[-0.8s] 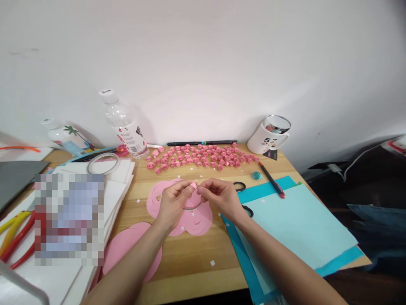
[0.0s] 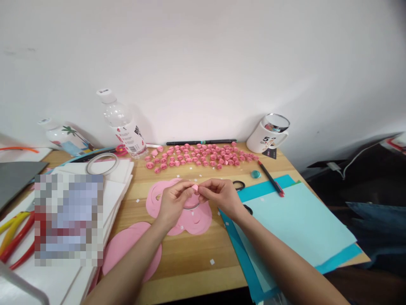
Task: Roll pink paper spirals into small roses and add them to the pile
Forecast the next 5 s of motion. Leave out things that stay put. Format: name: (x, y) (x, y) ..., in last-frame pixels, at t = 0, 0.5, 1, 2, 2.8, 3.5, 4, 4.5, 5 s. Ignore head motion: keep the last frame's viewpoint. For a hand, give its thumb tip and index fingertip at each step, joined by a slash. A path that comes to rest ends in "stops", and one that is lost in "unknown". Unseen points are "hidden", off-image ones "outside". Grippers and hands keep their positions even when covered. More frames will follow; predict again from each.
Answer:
right hand: (214, 188)/(215, 191) (214, 188)/(214, 192) (214, 187)/(216, 193) (216, 187)/(217, 193) (218, 188)/(215, 189) (220, 188)/(217, 189) (220, 188)/(215, 187) (217, 190)/(210, 183) (216, 189)/(213, 189)

